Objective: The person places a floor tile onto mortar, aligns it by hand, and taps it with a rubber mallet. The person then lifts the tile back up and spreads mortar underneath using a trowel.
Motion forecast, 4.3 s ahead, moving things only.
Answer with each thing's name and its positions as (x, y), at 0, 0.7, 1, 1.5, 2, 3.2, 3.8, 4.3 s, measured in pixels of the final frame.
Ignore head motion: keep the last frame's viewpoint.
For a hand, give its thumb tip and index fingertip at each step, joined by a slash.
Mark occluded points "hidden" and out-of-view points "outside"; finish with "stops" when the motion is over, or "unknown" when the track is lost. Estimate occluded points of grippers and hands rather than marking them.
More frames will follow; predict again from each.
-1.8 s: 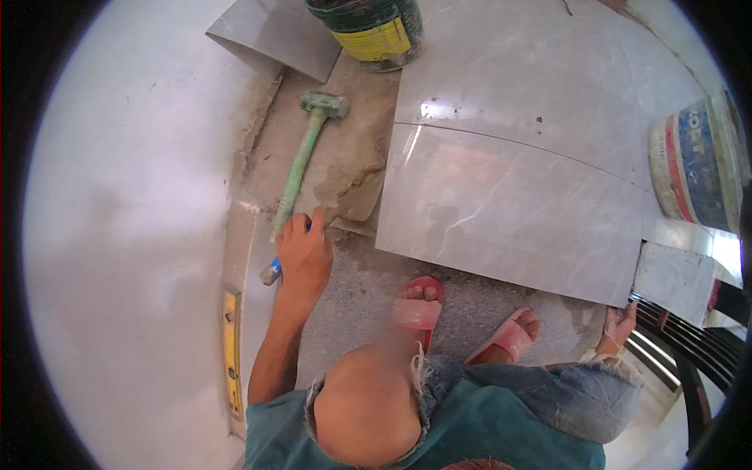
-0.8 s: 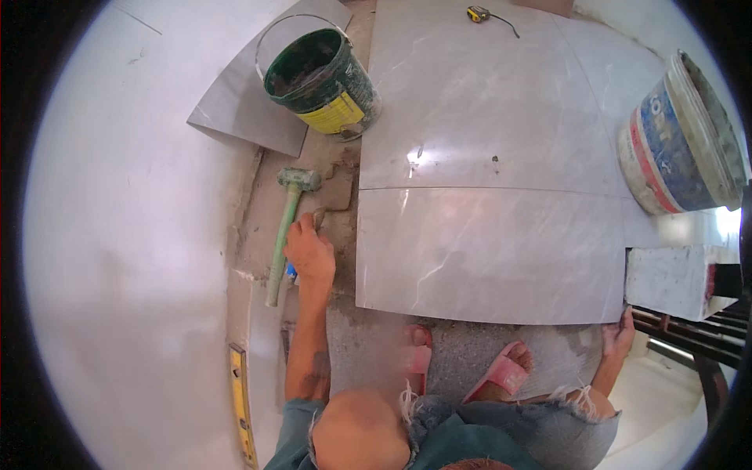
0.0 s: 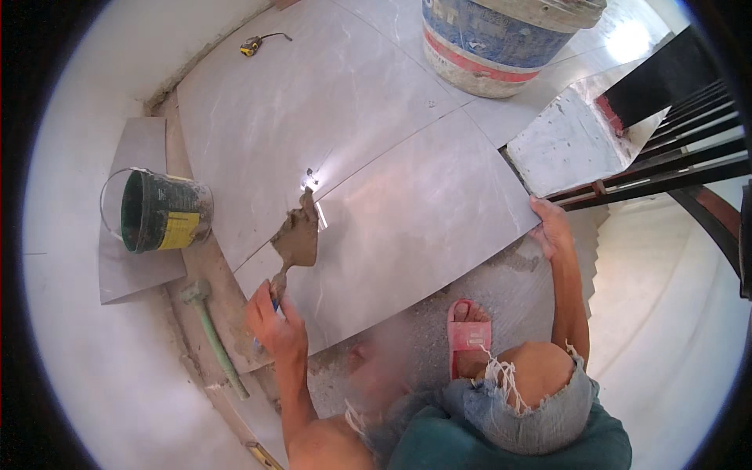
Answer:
blue-handled trowel: (284, 269) (286, 291) (256, 288) (218, 249) stops
large gray notched floor tile: (399, 229) (399, 229) (399, 229) (399, 229) (399, 229) (385, 239) stops
left hand: (282, 300)/(264, 283) (289, 319)/(272, 306) (269, 313)/(252, 304) (229, 263)/(213, 259) (269, 311)/(260, 318) (282, 343)/(286, 364) (281, 345)/(286, 364) (274, 342)/(281, 360)

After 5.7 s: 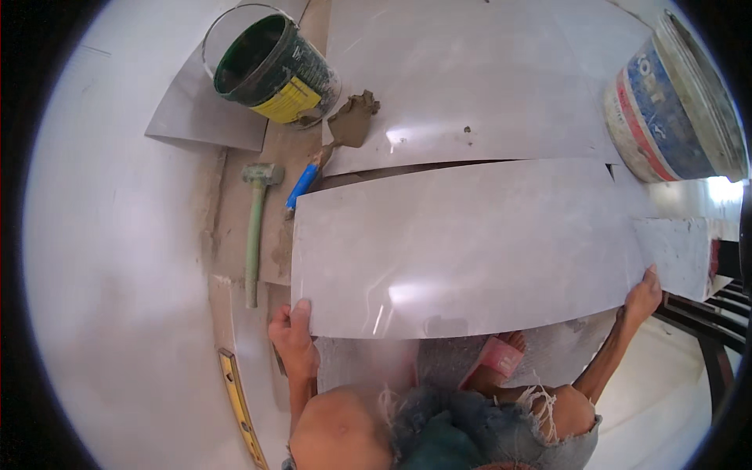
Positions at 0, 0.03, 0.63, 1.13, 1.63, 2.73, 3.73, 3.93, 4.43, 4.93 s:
blue-handled trowel: (330, 147) (330, 147) (330, 147) (330, 147) (306, 155) (305, 129) (318, 114) (319, 115) (360, 116) outside
large gray notched floor tile: (472, 249) (472, 249) (510, 217) (517, 163) (467, 117) (473, 161) (469, 191) (468, 197) (471, 196) (534, 129)
left hand: (299, 300)/(301, 312) (301, 301)/(303, 314) (292, 246)/(295, 258) (244, 168)/(236, 195) (279, 186)/(265, 170) (273, 163)/(276, 141) (271, 132)/(286, 115) (270, 136)/(286, 118) (303, 127)/(320, 107) (189, 37)/outside
right hand: (653, 264)/(647, 265) (654, 264)/(647, 266) (661, 236)/(652, 242) (687, 182)/(678, 170) (685, 133)/(680, 125) (687, 169)/(684, 155) (687, 202)/(688, 186) (689, 205)/(690, 190) (693, 202)/(689, 185) (689, 148)/(683, 137)

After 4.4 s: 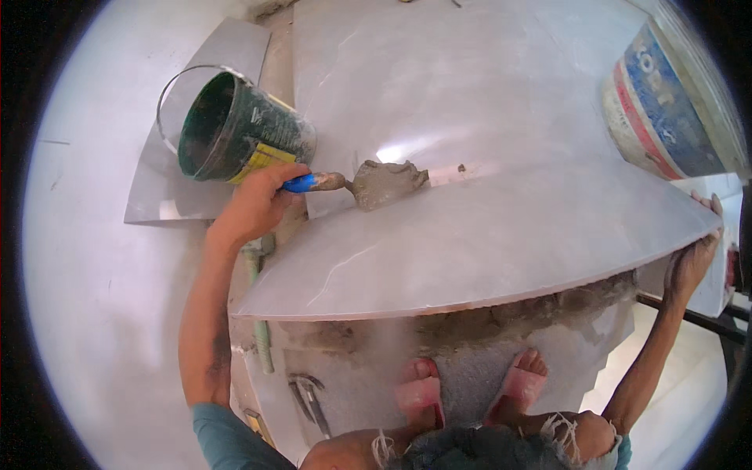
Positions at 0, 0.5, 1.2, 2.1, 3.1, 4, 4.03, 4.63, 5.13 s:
blue-handled trowel: (347, 183) (184, 85) (547, 239) (549, 216) (563, 197) (559, 253) (545, 262) (506, 357) (505, 347)
large gray notched floor tile: (482, 241) (543, 172) (608, 177) (635, 177) (631, 174) (567, 172) (556, 172) (467, 135) (471, 135)
left hand: (289, 196)/(303, 170) (114, 168)/(118, 99) (554, 254)/(529, 274) (572, 237)/(545, 222) (588, 219)/(557, 211) (579, 294)/(541, 284) (565, 307)/(526, 298) (493, 391)/(481, 371) (492, 383)/(480, 362)
right hand: (715, 221)/(709, 196) (714, 171)/(704, 149) (697, 125)/(682, 120) (710, 125)/(698, 92) (706, 124)/(685, 95) (703, 123)/(689, 116) (699, 120)/(685, 111) (682, 106)/(683, 89) unknown

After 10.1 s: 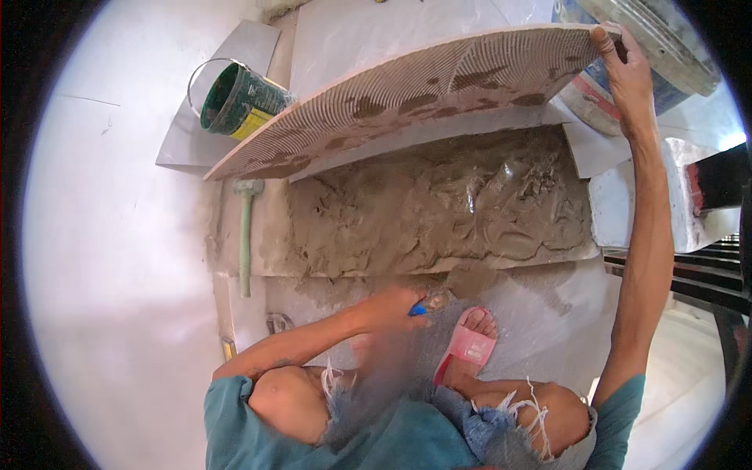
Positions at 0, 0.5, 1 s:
blue-handled trowel: (447, 294) (335, 192) (188, 175)
large gray notched floor tile: (409, 96) (405, 109) (425, 108)
left hand: (427, 324)/(415, 306) (332, 238)/(316, 221) (210, 174)/(216, 172)
right hand: (598, 33)/(598, 28) (608, 42)/(614, 38) (632, 36)/(632, 35)

